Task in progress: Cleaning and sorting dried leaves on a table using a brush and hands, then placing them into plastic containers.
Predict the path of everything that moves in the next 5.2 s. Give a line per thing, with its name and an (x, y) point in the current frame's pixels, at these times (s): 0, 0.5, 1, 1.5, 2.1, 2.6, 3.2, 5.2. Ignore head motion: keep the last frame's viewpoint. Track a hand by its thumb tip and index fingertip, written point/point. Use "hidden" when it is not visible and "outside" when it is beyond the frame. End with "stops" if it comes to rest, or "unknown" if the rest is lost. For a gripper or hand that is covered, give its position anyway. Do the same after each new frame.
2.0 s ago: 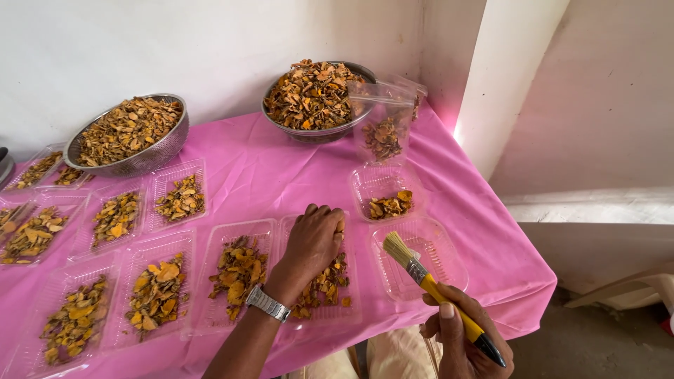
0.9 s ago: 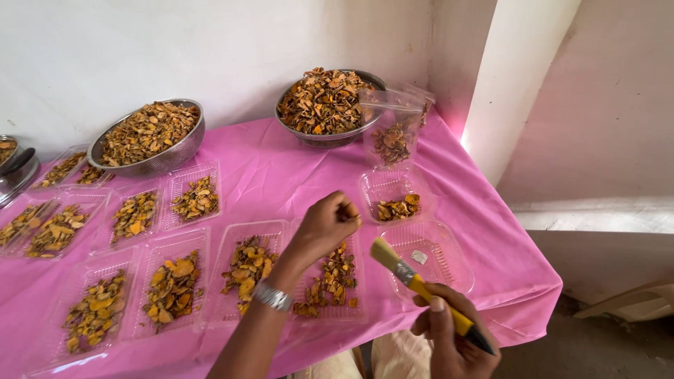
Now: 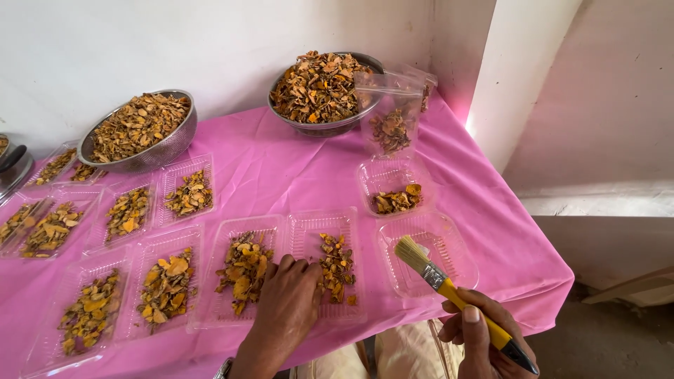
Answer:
yellow-handled paintbrush: (458, 299) (374, 306) (454, 293) (486, 296) (479, 302) (408, 318) (460, 290) hidden
dried leaf piece: hidden (322, 264) (362, 204) hidden hidden hidden hidden hidden
dried leaf piece: hidden hidden hidden hidden hidden (342, 277) (374, 196) hidden
left hand: (321, 293)/(319, 276) (323, 268)/(329, 257) (362, 209)/(364, 208) (348, 267)/(346, 271) (344, 307)/(347, 296) (340, 286)/(337, 278) (373, 203)/(377, 206) (321, 256)/(321, 255)
right hand: (474, 305)/(461, 291) (389, 316)/(373, 302) (467, 303)/(455, 286) (503, 306)/(489, 288) (497, 311)/(482, 294) (420, 332)/(408, 313) (472, 300)/(462, 283) unknown

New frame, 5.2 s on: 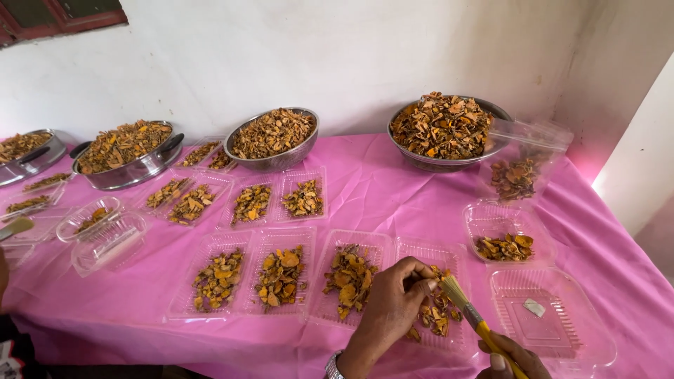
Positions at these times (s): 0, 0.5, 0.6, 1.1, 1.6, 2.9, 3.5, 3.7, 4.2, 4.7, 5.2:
yellow-handled paintbrush: hidden (486, 334) (485, 335) (474, 341) (495, 340) (536, 362) (477, 345) (473, 349) (470, 349) (589, 368) (588, 370)
left hand: (434, 285)/(434, 284) (435, 282)/(438, 275) (427, 276)/(429, 270) (429, 283)/(433, 278) (440, 282)/(440, 281) (428, 303)/(427, 295) (422, 300)/(426, 292) (417, 299)/(422, 290) (423, 303)/(431, 291) (485, 240)/(485, 247) (408, 326)/(417, 312)

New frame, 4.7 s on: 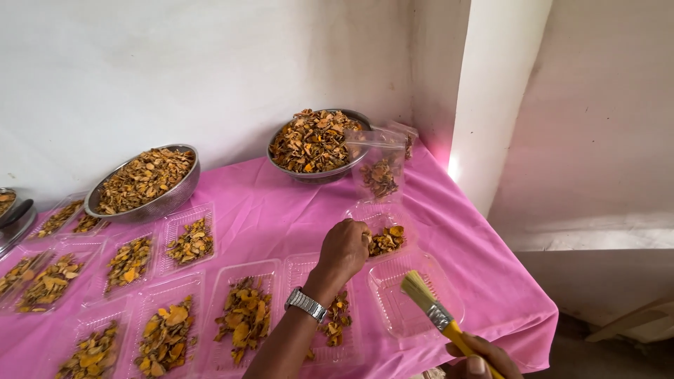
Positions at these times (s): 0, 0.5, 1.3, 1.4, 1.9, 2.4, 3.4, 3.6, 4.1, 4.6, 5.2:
yellow-handled paintbrush: (454, 334) (452, 336) (369, 356) (357, 357) (415, 335) (455, 332) (435, 337) (428, 338) (375, 350) (449, 334) (450, 338)
dried leaf piece: hidden hidden (311, 308) (308, 308) (344, 260) hidden hidden hidden hidden hidden hidden
left hand: (366, 241)/(367, 247) (307, 347)/(314, 330) (307, 315)/(311, 317) (305, 315)/(312, 315) (342, 269)/(342, 271) (317, 293)/(319, 291) (297, 324)/(312, 310) (305, 325)/(310, 318) (320, 316)/(323, 309) (366, 238)/(369, 245) (315, 351)/(318, 329)
right hand: (479, 360)/(470, 338) (475, 357)/(459, 336) outside/(367, 355) (369, 374)/(355, 355) (426, 358)/(413, 340) (474, 352)/(463, 330) (453, 356)/(443, 337) (444, 359)/(435, 339) (382, 355)/(373, 342) (465, 351)/(455, 334) (469, 357)/(458, 338)

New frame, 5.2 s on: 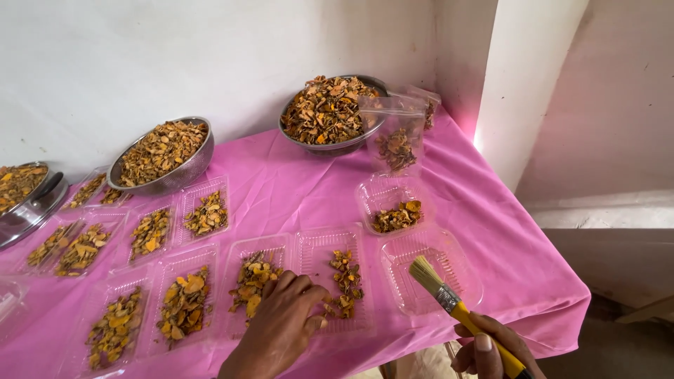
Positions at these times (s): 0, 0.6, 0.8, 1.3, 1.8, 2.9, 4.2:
yellow-handled paintbrush: (465, 317) (436, 319) (436, 321) (419, 326) (374, 342) (468, 317) (493, 314)
dried leaf piece: hidden hidden hidden (330, 303) (318, 293) hidden hidden
left hand: (327, 321)/(330, 300) (327, 322)/(329, 310) (322, 321)/(330, 315) (330, 310)/(323, 310) (319, 292)/(317, 296) (327, 273)/(335, 262) (358, 235)/(357, 241)
right hand: (484, 337)/(473, 317) (452, 333)/(441, 317) (452, 335)/(440, 317) (428, 344)/(411, 325) (384, 353)/(367, 334) (488, 335)/(477, 315) (511, 337)/(498, 312)

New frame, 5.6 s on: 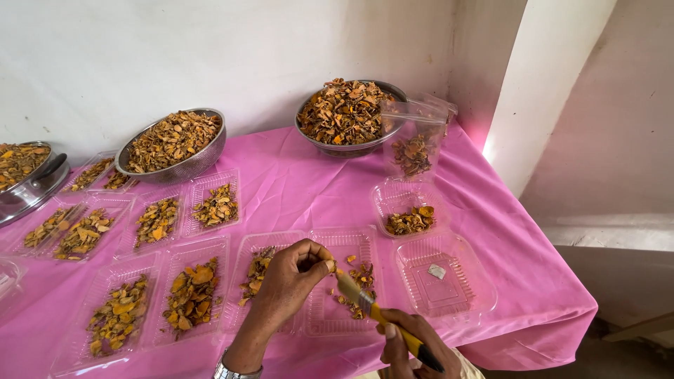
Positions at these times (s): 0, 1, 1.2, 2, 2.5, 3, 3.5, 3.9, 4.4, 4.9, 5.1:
yellow-handled paintbrush: (384, 319) (477, 308) (499, 310) (476, 318) (425, 311) (474, 313) (495, 315) (487, 317) (412, 317) (399, 316) (466, 311)
dried leaf piece: (335, 266) (392, 218) hidden hidden hidden hidden hidden hidden hidden hidden hidden
dried leaf piece: hidden hidden hidden hidden (349, 250) (399, 217) hidden hidden hidden hidden hidden
dried leaf piece: hidden hidden hidden hidden hidden hidden hidden hidden (347, 269) (348, 263) (386, 220)
left hand: (333, 264)/(333, 265) (389, 222)/(390, 224) (401, 219)/(405, 219) (339, 272)/(347, 269) (348, 252)/(349, 252) (390, 219)/(393, 224) (367, 287)/(368, 261) (357, 293)/(362, 278) (344, 275)/(347, 269) (342, 269)/(347, 261) (381, 228)/(383, 226)
right hand: (392, 323)/(381, 309) (493, 325)/(481, 306) (514, 326)/(503, 307) (494, 333)/(480, 315) (429, 327)/(423, 305) (487, 331)/(476, 309) (512, 330)/(500, 310) (503, 334)/(490, 316) (417, 333)/(409, 312) (412, 332)/(401, 313) (477, 324)/(465, 305)

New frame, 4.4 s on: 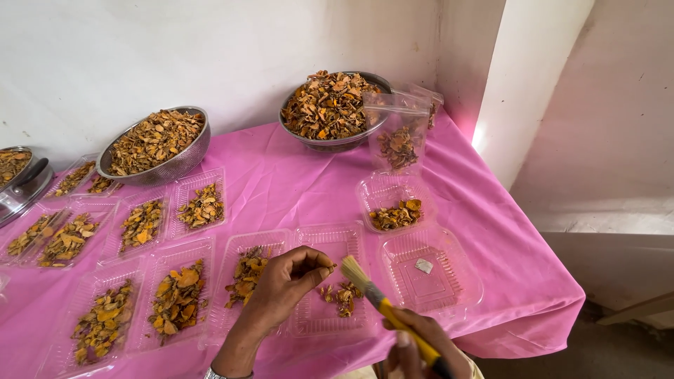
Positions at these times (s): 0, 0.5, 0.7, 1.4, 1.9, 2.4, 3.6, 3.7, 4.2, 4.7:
yellow-handled paintbrush: (395, 315) (382, 314) (450, 306) (495, 317) (479, 320) (429, 323) (482, 309) (481, 309) (468, 312) (469, 316)
dried leaf piece: (332, 267) (332, 261) (370, 216) hidden hidden hidden hidden hidden hidden hidden
left hand: (329, 274)/(332, 267) (326, 267)/(332, 259) (365, 224)/(368, 221) (336, 304)/(362, 272) (345, 310)/(354, 271) (346, 284)/(347, 281) (383, 212)/(388, 218) (378, 213)/(382, 222) (338, 266)/(345, 251) (344, 279)/(343, 273)
right hand: (400, 331)/(393, 309) (395, 330)/(384, 311) (461, 320)/(450, 300) (515, 335)/(499, 311) (497, 340)/(483, 316) (438, 337)/(431, 317) (497, 332)/(489, 304) (496, 330)/(488, 303) (485, 334)/(477, 308) (487, 339)/(476, 314)

